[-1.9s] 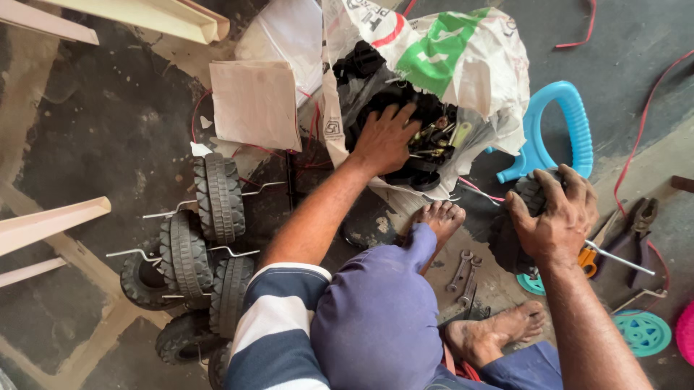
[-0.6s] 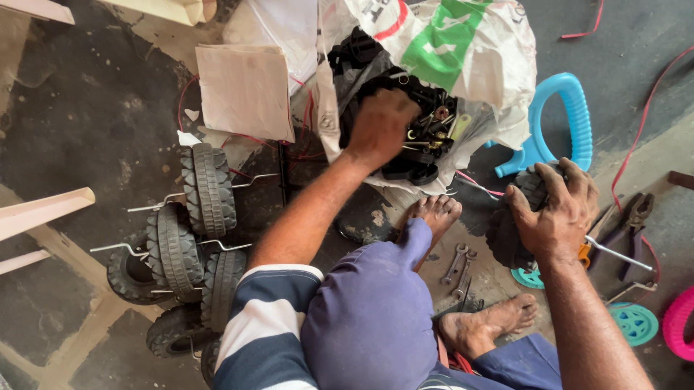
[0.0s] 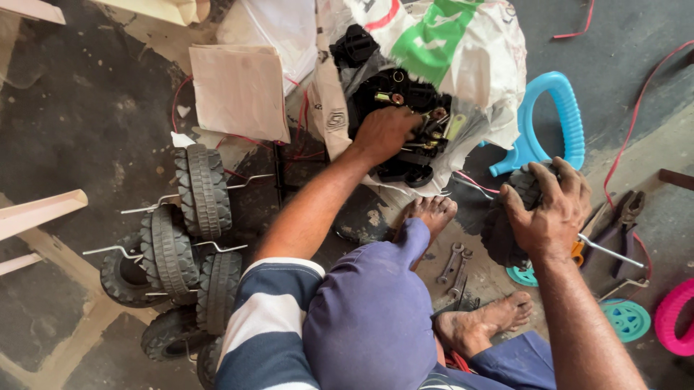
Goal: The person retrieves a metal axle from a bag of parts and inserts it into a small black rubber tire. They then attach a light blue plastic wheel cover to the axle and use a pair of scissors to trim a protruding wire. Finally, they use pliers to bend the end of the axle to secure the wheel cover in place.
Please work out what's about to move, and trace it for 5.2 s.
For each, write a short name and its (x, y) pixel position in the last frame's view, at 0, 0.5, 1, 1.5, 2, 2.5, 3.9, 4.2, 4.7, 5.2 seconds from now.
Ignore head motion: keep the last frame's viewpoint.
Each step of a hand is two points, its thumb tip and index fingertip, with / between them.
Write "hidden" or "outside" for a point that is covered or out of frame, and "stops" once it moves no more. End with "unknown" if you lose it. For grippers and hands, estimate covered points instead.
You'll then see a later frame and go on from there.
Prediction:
white woven sack of parts with green and red print: (418, 89) (415, 86) (417, 87) (418, 89) (415, 84) (419, 87) (429, 82) stops
black rubber tire with bent metal axle: (518, 214) (517, 214) (520, 216) (520, 217) (521, 216) (524, 216) (527, 227) stops
left hand: (411, 135)/(415, 125) (379, 108)/(387, 101) (383, 110)/(386, 108) (396, 123)/(390, 126) (381, 95)/(383, 88) (390, 109)/(390, 110) (470, 43)/(452, 60) (428, 87)/(427, 89) (418, 86)/(415, 89) (416, 67)/(417, 70)
right hand: (506, 190)/(532, 170) (505, 190)/(531, 170) (509, 191)/(535, 172) (509, 193)/(536, 174) (509, 191)/(536, 172) (514, 191)/(540, 172) (517, 198)/(546, 174) stops

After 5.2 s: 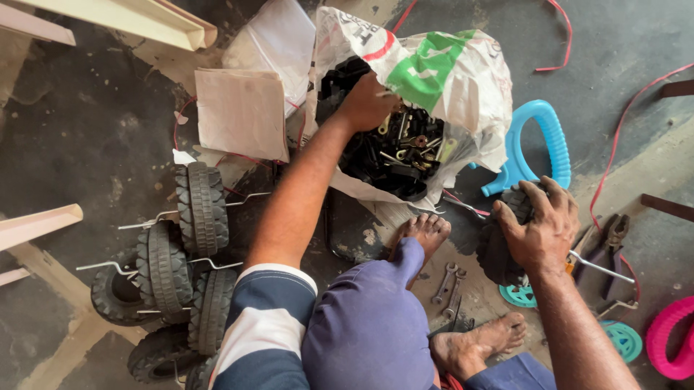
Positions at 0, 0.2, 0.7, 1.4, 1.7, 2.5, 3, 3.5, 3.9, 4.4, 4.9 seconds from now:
left hand: (397, 94)/(399, 97) (418, 102)/(413, 104) (406, 114)/(402, 119) (409, 108)/(406, 114) (412, 120)/(409, 122) (417, 97)/(417, 93) (413, 106)/(414, 106) (415, 110)/(416, 110) (413, 118)/(415, 117) (405, 91)/(413, 97) (418, 107)/(416, 113)

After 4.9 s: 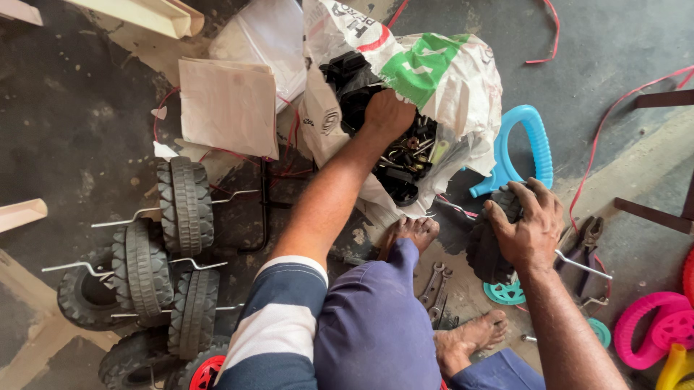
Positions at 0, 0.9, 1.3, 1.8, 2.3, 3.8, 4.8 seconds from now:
white woven sack of parts with green and red print: (399, 110) (401, 108) (404, 106) (405, 101) (408, 103) (411, 108) (414, 107)
black rubber tire with bent metal axle: (500, 234) (501, 232) (502, 237) (485, 244) stops
left hand: (408, 104)/(405, 110) (387, 86)/(391, 95) (450, 57)/(456, 48) (458, 49)/(457, 36) (444, 41)/(444, 25) (446, 47)/(443, 35) (449, 44)/(444, 34)
right hand: (489, 206)/(512, 184) (491, 204)/(514, 183) (490, 206)/(515, 185) (403, 151)/(393, 123) (415, 136)/(404, 122) (442, 75)/(445, 46) (446, 73)/(450, 46)

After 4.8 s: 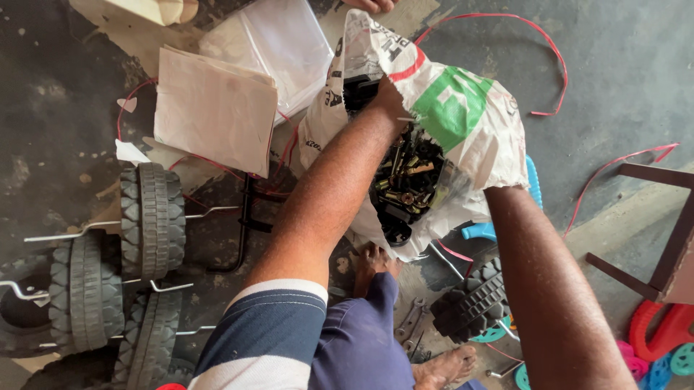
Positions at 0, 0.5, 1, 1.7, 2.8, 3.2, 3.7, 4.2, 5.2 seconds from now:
white woven sack of parts with green and red print: (412, 139) (410, 135) (413, 123) (411, 130) (410, 135) (419, 136) (426, 139) (426, 136) (421, 135)
left hand: (454, 81)/(447, 69) (439, 106)/(435, 96) (401, 145)/(384, 136) (478, 79)/(479, 59) (452, 104)/(467, 58) (454, 110)/(446, 84) (441, 114)/(441, 116) (463, 110)/(457, 91) (449, 113)/(451, 102)
right hand: (453, 113)/(460, 87) (434, 111)/(460, 80) (437, 102)/(450, 73) (475, 91)/(467, 82) (416, 119)/(416, 106) (446, 92)/(451, 76) (463, 102)/(470, 89) (439, 105)/(447, 83) (453, 136)/(455, 115)

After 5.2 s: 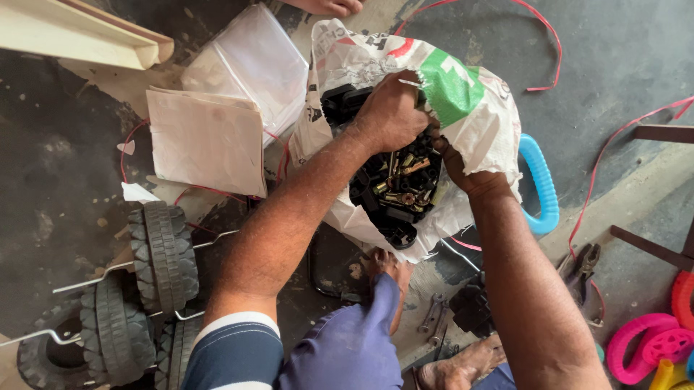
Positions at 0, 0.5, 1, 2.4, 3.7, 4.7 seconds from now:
white woven sack of parts with green and red print: (403, 136) (404, 135) (405, 129) (395, 117) stops
black rubber tire with bent metal axle: (479, 305) (479, 305) (479, 305) outside (495, 276) (490, 288)
light teal plastic wheel cover: (506, 307) (506, 307) (506, 307) (506, 307) (506, 307) (493, 298)
left hand: (431, 110)/(432, 99) (438, 109)/(433, 99) (428, 121)/(419, 115) outside (457, 258)/(487, 217) (455, 267)/(486, 226)
right hand: (440, 132)/(441, 110) (423, 131)/(436, 124) (459, 147)/(444, 146) (525, 274)/(516, 279) (474, 254)/(478, 253) (471, 255)/(476, 252)

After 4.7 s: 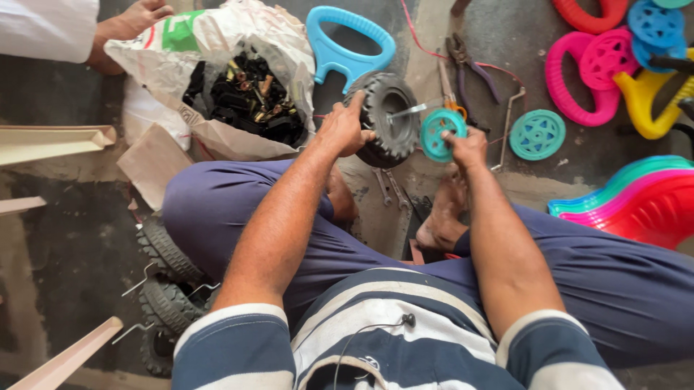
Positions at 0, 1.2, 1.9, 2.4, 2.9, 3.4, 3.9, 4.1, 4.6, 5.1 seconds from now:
black rubber tire with bent metal axle: (383, 119) (376, 122) (373, 126) (369, 124) (371, 124) stops
light teal plastic wheel cover: (442, 135) (513, 146) stops
small black plastic bushing: hidden hidden (460, 123) (444, 110) (427, 107) (395, 122) (387, 123) (377, 122) (383, 123) (385, 119)
left hand: (373, 137)/(359, 90) (360, 144)/(360, 88) (358, 144)/(356, 91) (353, 144)/(351, 92) (353, 143)/(349, 92) (341, 129)/(353, 94) (341, 129)/(352, 93) (350, 139)/(351, 93) (352, 136)/(357, 92) (364, 147)/(353, 97)
right hand: (444, 133)/(453, 129) (522, 152)/(555, 159) (450, 128)/(454, 122) (438, 119)/(441, 104) (429, 104)/(433, 104) (412, 117)/(407, 112) (389, 126)/(405, 114) (382, 128)/(398, 110) (387, 131)/(404, 113) (495, 132)/(504, 129)

